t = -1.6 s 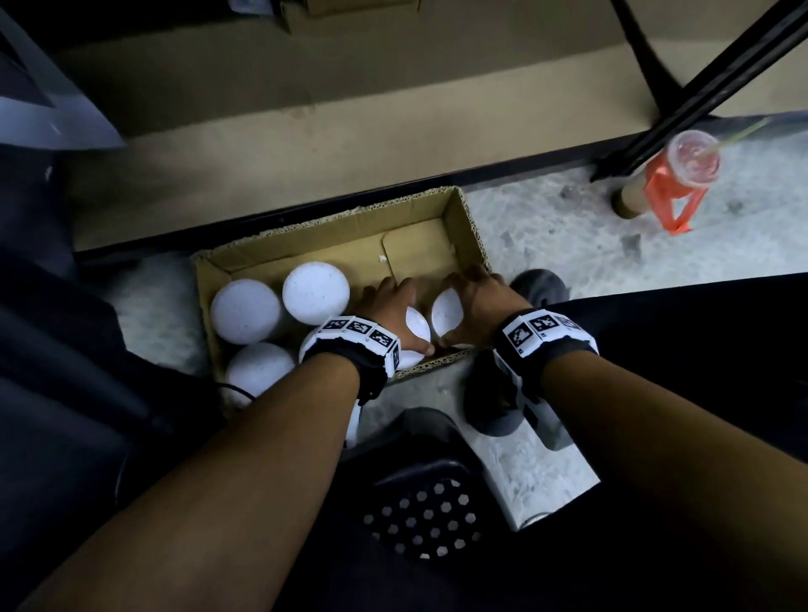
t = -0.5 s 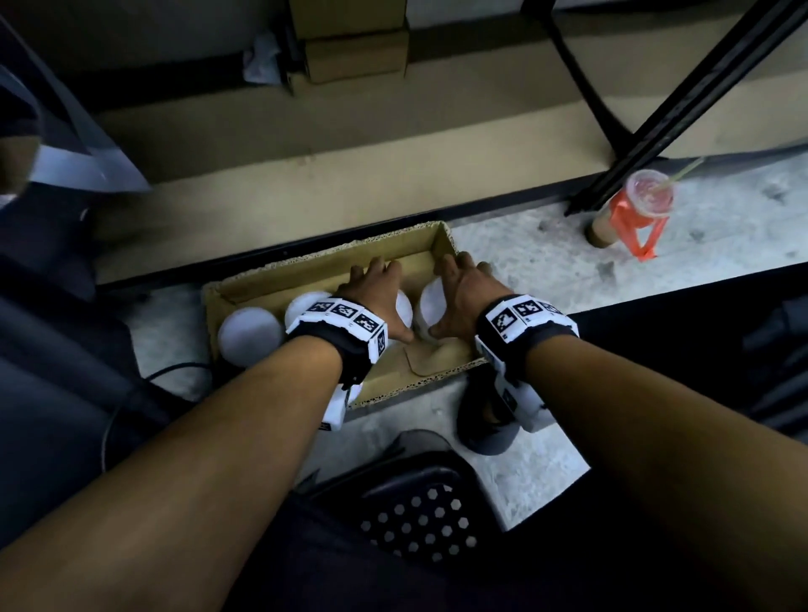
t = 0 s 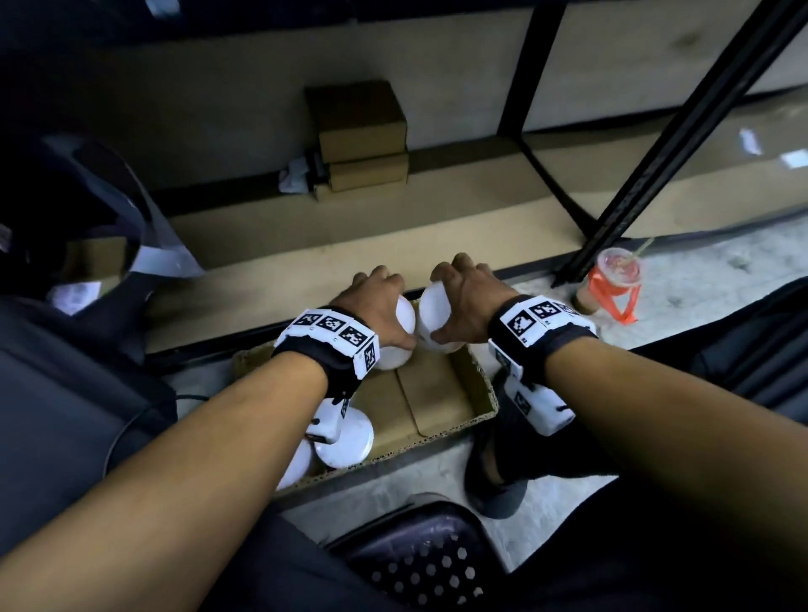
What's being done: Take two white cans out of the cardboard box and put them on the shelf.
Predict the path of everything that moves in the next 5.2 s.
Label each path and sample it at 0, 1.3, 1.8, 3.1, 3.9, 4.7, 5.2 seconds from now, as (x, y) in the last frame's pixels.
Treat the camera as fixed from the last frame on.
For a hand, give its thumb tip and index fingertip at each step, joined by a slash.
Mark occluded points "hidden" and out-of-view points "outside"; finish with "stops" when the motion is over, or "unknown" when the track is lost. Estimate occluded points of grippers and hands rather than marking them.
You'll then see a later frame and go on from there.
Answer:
white can: (391, 333) outside outside outside outside outside outside
white can: (441, 317) outside outside outside outside outside outside
left hand: (415, 346)/(398, 302) outside outside outside outside outside outside
right hand: (433, 339)/(438, 280) outside outside outside outside outside outside

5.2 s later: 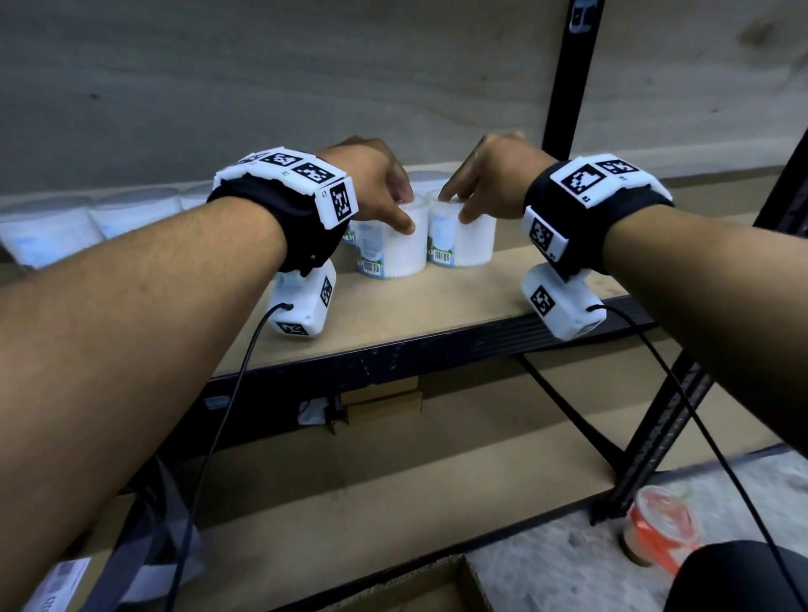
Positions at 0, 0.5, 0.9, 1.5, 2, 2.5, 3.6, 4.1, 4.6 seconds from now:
white can: (391, 240) (391, 237) (392, 236) (391, 231) (370, 258) stops
left hand: (417, 221)/(409, 199) (413, 220)/(407, 196) (413, 225)/(408, 193) (391, 239)/(387, 192) (389, 334)/(382, 301) (345, 529)/(344, 473) outside outside outside
right hand: (461, 214)/(443, 193) (463, 212)/(444, 191) (463, 211)/(445, 189) (469, 236)/(457, 186) (439, 321)/(432, 293) (388, 501)/(377, 463) outside outside outside

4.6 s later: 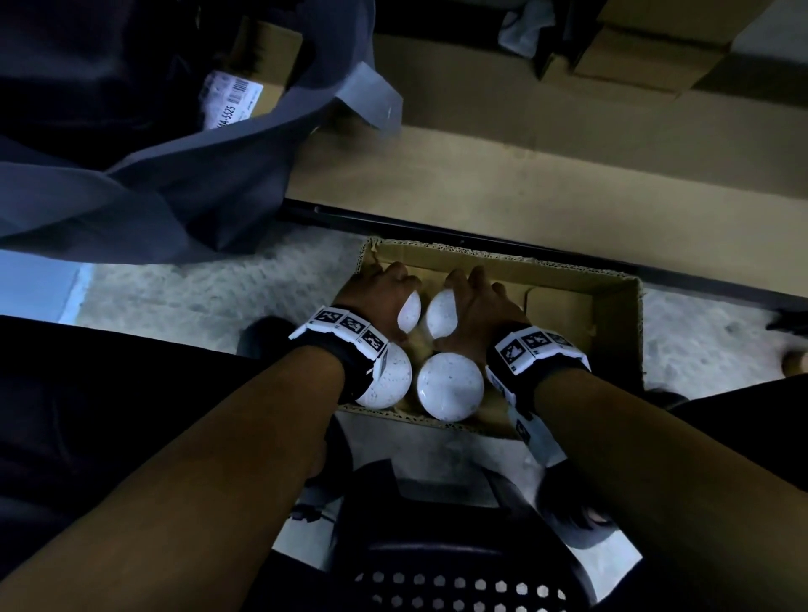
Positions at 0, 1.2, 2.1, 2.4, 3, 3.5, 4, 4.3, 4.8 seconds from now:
white can: (396, 312) (437, 279) hidden hidden hidden hidden hidden hidden hidden
white can: (448, 315) (499, 286) hidden hidden hidden hidden hidden hidden hidden
left hand: (404, 342)/(412, 295) (441, 304)/(449, 234) unknown
right hand: (434, 347)/(449, 279) (478, 313)/(498, 231) unknown

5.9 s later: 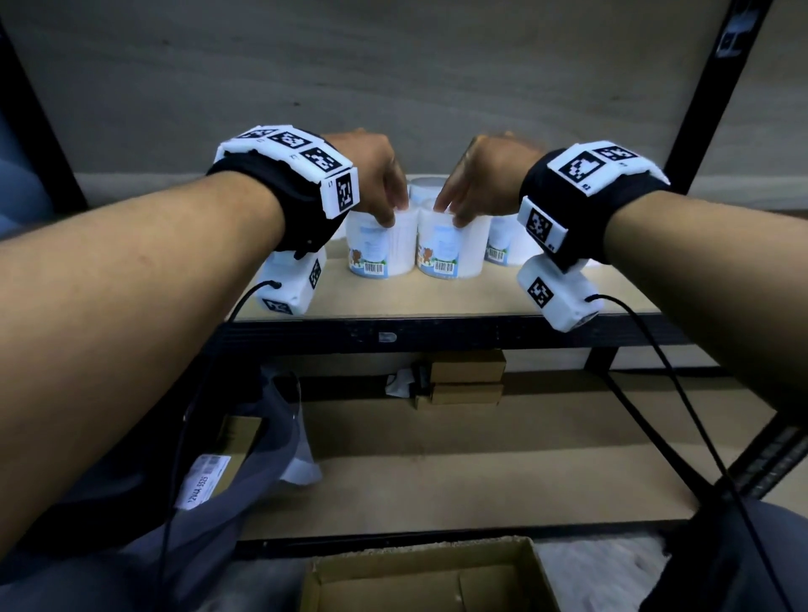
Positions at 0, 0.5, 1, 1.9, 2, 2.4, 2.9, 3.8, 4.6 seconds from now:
white can: (381, 241) (386, 233) (389, 230) (392, 222) (391, 232) stops
left hand: (394, 215)/(403, 200) (397, 212)/(406, 199) (399, 207)/(408, 195) (389, 232)/(398, 188) (384, 234)/(392, 191) (386, 244)/(384, 224) (402, 354)/(396, 332) (370, 604)/(371, 549) outside
right hand: (452, 222)/(437, 205) (449, 217)/(435, 199) (456, 212)/(440, 196) (512, 186)/(474, 171) (523, 184)/(488, 169) (504, 216)/(486, 206) (459, 346)/(445, 336) outside/(407, 563) outside

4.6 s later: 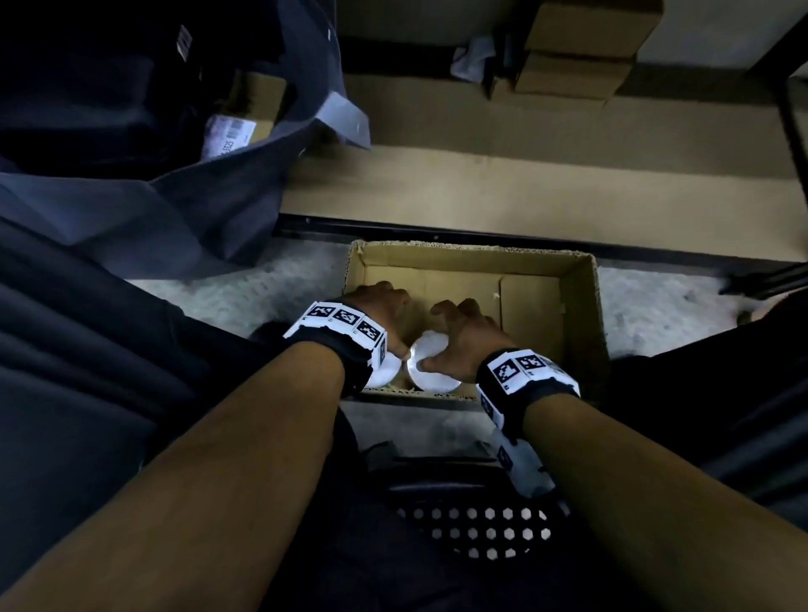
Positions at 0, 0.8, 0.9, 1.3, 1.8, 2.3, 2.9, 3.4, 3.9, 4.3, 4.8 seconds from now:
white can: (379, 362) (379, 349) (379, 349) (382, 350) (390, 336) (390, 309) (295, 105) hidden hidden hidden hidden
white can: (434, 362) (430, 356) (429, 356) (432, 356) (439, 337) (442, 296) (472, 113) hidden hidden hidden hidden
left hand: (407, 361)/(404, 317) (399, 373)/(389, 328) (397, 369)/(390, 324) (400, 363)/(396, 319) (399, 347)/(397, 305) (409, 316)/(397, 251) (387, 156)/(366, 42) outside unknown
right hand: (418, 368)/(434, 314) (404, 365)/(430, 331) (408, 363)/(430, 331) (413, 369)/(431, 329) (417, 357)/(443, 298) (415, 311)/(439, 245) (411, 126)/(447, 30) unknown

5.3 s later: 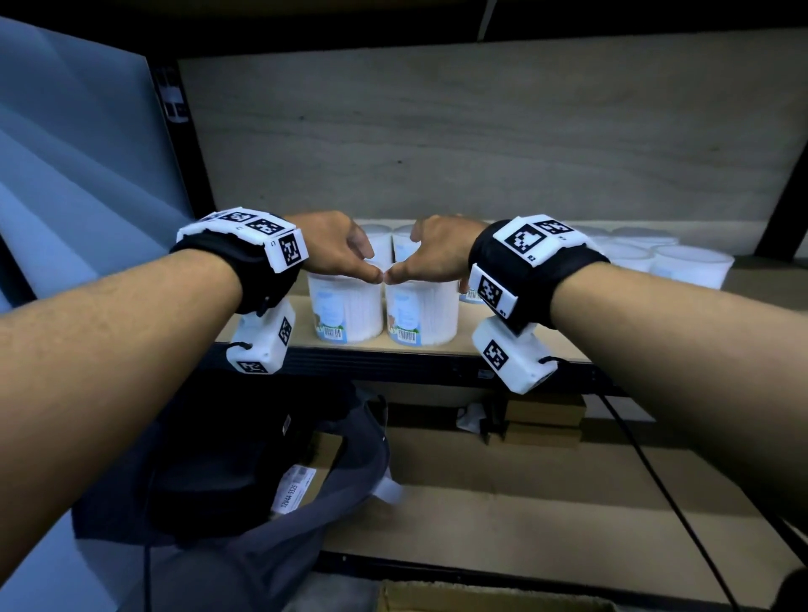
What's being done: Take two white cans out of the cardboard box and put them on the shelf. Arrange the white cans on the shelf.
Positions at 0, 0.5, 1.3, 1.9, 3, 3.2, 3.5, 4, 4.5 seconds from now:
white can: (346, 303) (347, 303) (347, 295) (350, 283) (361, 275) (361, 274) (363, 267) stops
white can: (422, 305) (422, 305) (416, 297) (411, 283) (419, 274) (420, 264) stops
left hand: (386, 276)/(372, 258) (360, 284)/(369, 270) (356, 277)/(367, 263) (361, 270)/(368, 256) (367, 257)/(373, 245) (367, 257)/(373, 245) (409, 244)/(411, 231) (575, 247)/(569, 225) (648, 273)/(641, 244)
right hand: (385, 276)/(418, 244) (409, 287)/(399, 272) (411, 277)/(396, 259) (406, 269)/(393, 253) (417, 256)/(403, 246) (427, 232)/(415, 230) (508, 213)/(489, 214) (626, 237)/(613, 227) (661, 260)/(659, 245)

